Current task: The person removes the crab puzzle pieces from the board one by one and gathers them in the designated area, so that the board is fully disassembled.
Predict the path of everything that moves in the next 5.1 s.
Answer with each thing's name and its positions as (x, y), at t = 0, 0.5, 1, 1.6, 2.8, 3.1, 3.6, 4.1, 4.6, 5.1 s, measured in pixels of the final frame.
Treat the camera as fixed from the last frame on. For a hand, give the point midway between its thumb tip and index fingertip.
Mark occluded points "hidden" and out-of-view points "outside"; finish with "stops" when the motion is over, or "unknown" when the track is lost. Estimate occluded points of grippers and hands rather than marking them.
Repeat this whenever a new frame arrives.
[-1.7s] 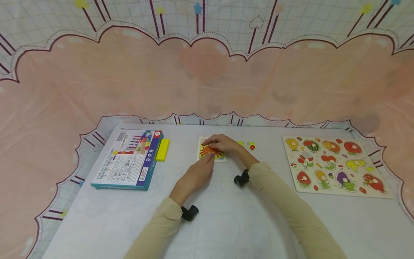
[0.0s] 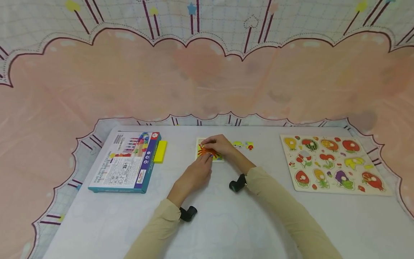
yellow and orange crab jigsaw side piece: (202, 149) (202, 149) (202, 149) (202, 149) (203, 148) (204, 146) (215, 141) (229, 153) stops
right hand: (199, 145) (199, 144) (199, 145) (198, 145) (200, 146) (201, 144) (211, 139) (225, 151) stops

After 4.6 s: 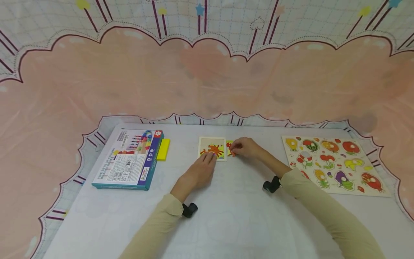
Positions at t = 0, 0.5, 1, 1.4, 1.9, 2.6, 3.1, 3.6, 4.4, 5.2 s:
orange crab body jigsaw piece: (212, 149) (212, 149) (212, 149) (212, 149) (212, 148) (213, 148) (213, 148) (214, 147) (229, 144) (241, 152)
right hand: (227, 151) (226, 151) (220, 146) (210, 143) (209, 142) (208, 143) (207, 143) (207, 142) (224, 140) (235, 148)

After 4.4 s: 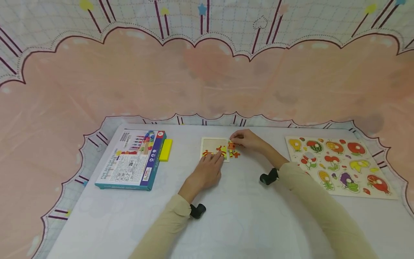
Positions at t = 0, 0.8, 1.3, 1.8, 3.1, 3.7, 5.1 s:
orange crab body jigsaw piece: (232, 145) (244, 152) stops
right hand: (226, 140) (238, 148) (237, 148) (237, 148) (228, 146) (219, 147) (216, 147)

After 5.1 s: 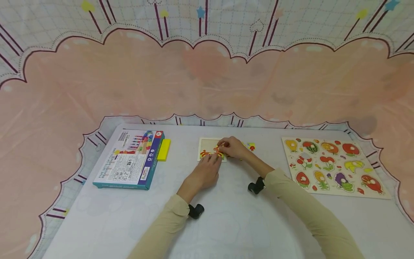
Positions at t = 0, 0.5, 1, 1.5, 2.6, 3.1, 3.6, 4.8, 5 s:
yellow and orange crab jigsaw side piece: (219, 149) (220, 149) (220, 149) (220, 149) (252, 154) (252, 155) (251, 156) hidden hidden
right hand: (214, 147) (214, 147) (216, 146) (216, 144) (248, 152) (247, 154) (247, 154) (231, 150) (216, 151)

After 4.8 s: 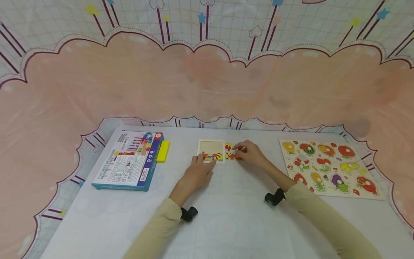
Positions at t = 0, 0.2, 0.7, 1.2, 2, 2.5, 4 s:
right hand: (230, 152) (215, 153) (200, 154) (200, 154) (200, 154) (199, 153) (206, 147)

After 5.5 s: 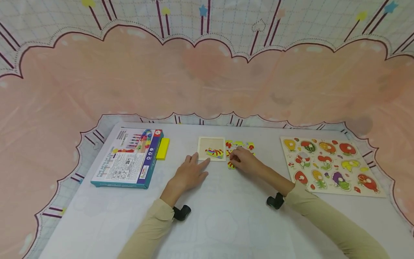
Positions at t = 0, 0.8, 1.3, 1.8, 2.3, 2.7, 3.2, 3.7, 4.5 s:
jigsaw edge piece with purple stripe: (212, 153) (212, 152) (211, 152) (211, 152) (210, 152) (210, 151) (211, 147) (239, 160) (243, 164)
right hand: (226, 162) (212, 152) (207, 153) (207, 152) (207, 153) (207, 152) (209, 147) (235, 159) (240, 163)

